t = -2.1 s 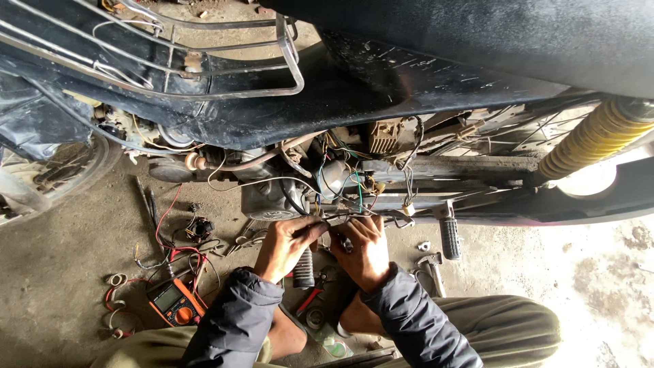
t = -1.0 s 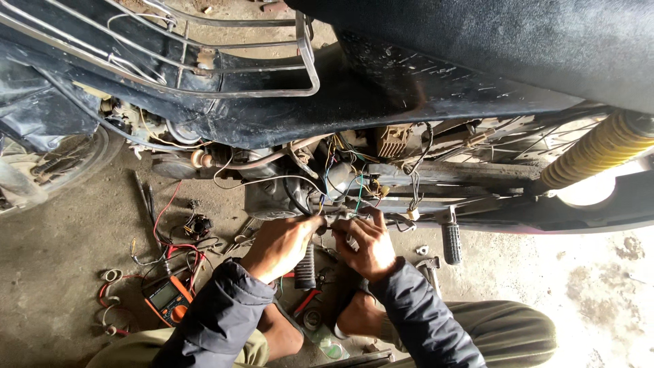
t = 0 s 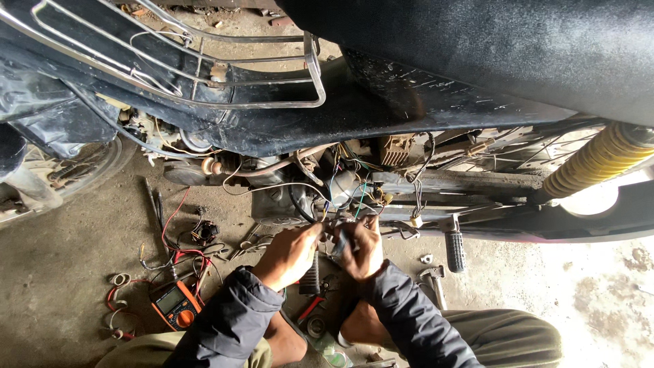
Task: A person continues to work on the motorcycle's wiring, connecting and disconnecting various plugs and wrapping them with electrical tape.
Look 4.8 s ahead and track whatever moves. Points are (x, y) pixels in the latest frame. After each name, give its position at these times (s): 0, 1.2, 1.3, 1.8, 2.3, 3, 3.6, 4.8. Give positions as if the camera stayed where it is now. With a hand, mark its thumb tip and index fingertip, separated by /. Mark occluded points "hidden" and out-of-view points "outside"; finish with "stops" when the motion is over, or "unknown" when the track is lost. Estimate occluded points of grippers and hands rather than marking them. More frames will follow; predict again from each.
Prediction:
left hand: (326, 237)/(329, 229) (313, 252)/(326, 242) (316, 248)/(327, 239) (324, 237)/(335, 227) (319, 250)/(332, 245) (325, 252)/(335, 244) (327, 244)/(331, 238) (323, 248)/(334, 243)
right hand: (339, 242)/(335, 239) (349, 244)/(345, 238) (348, 242)/(342, 237) (341, 262)/(335, 247) (344, 232)/(345, 227) (354, 247)/(350, 231) (345, 254)/(334, 242) (349, 247)/(344, 237)

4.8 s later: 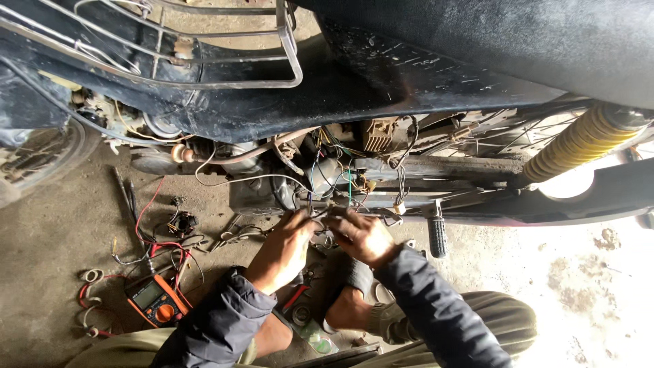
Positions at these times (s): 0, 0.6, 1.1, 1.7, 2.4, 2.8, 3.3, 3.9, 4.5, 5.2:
left hand: (305, 238)/(315, 232) (310, 241)/(318, 231) (304, 239)/(320, 229) (316, 241)/(325, 234) (312, 242)/(323, 227) (309, 237)/(323, 232) (329, 233)/(318, 212) (309, 234)/(316, 221) (303, 240)/(311, 229) (299, 234)/(302, 228)
right hand: (331, 236)/(325, 226) (327, 226)/(328, 228) (325, 235)/(322, 230) (332, 225)/(328, 230) (327, 238)/(325, 232) (331, 232)/(321, 228) (321, 240)/(322, 232) (324, 236)/(325, 234) (333, 259)/(332, 253) (344, 260)/(348, 249)

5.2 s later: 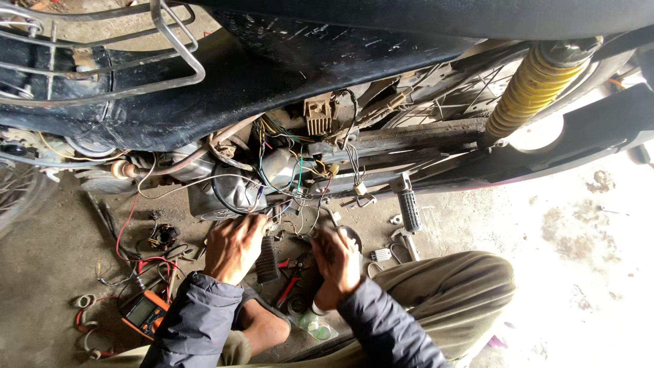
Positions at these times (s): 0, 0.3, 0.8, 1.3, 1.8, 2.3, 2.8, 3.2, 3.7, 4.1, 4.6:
motorcycle wire bundle with plugs: (286, 206) (285, 203) (283, 207) (274, 205) (270, 206) (261, 212) (233, 200) (256, 207) (275, 203) (268, 203) (250, 195)
left hand: (263, 228)/(265, 222) (267, 229)/(266, 226) (261, 233)/(270, 228) (250, 228)/(244, 214) (250, 203)/(252, 199) (230, 204)/(235, 202) (226, 197)/(226, 195) (265, 277)/(267, 284) (270, 225)/(266, 209) (274, 215)/(272, 205) (246, 209)/(241, 195)
right hand: (312, 246)/(314, 235) (301, 215)/(301, 210) (307, 211)/(306, 202) (338, 228)/(341, 225) (345, 223)/(348, 221) (328, 225)/(335, 218) (239, 200)/(229, 196) (258, 185)/(259, 182) (281, 208)/(284, 205) (270, 207)/(270, 217) (260, 200)/(249, 198)

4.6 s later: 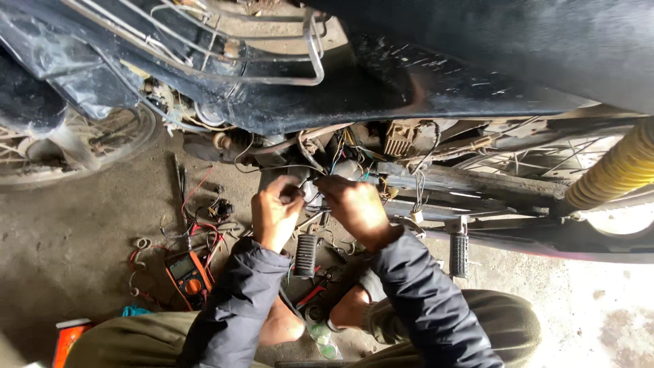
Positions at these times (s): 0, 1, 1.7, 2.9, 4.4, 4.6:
black electrical tape roll: (315, 315) (315, 315) hidden (305, 198) hidden hidden
motorcycle wire bundle with plugs: (315, 190) (325, 201) (311, 201) (331, 193) (331, 202) (331, 202)
left hand: (305, 202)/(305, 188) (293, 225)/(291, 220) (319, 300)/(316, 299) (308, 232)/(314, 227) unknown
right hand: (325, 196)/(316, 191) (333, 202)/(331, 195) (305, 187)/(299, 178) (332, 206)/(334, 184) (396, 241)/(396, 247) (430, 287)/(431, 290)

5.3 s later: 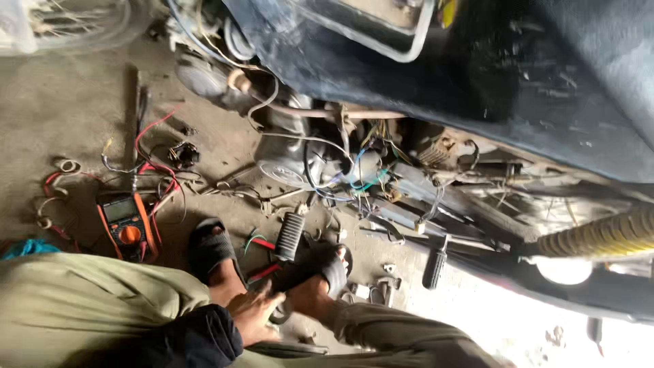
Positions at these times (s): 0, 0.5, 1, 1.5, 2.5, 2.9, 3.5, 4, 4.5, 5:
black electrical tape roll: (278, 312) (258, 329) stops
motorcycle wire bundle with plugs: (337, 198) (337, 198) (323, 169) (334, 166) (331, 170) (330, 175) (331, 179) (336, 182) (330, 187) (331, 179)
left hand: (280, 343)/(285, 300) (337, 221)/(336, 219) (329, 173)/(326, 174) (328, 171)/(330, 164) (327, 173)/(308, 169) (326, 197)/(318, 192) (331, 171)/(325, 190) (338, 198)/(332, 203) (319, 203)/(319, 205) (322, 175)/(318, 200)

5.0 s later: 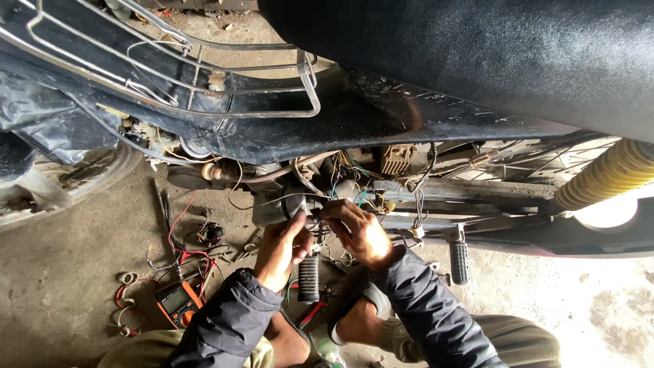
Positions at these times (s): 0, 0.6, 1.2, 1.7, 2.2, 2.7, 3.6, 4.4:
left hand: (304, 218)/(311, 240) (314, 227)/(313, 219) (308, 221)/(312, 233) (308, 228)/(314, 223) (309, 220)/(310, 225) (310, 230)/(316, 220) (302, 225)/(305, 240) (306, 230)/(312, 220)
right hand: (326, 224)/(323, 221) (320, 224)/(316, 221) (321, 220)/(313, 216) (320, 219)/(316, 208) (318, 230)/(325, 225) (325, 226)/(338, 222) (322, 227)/(310, 222) (313, 215)/(310, 206)

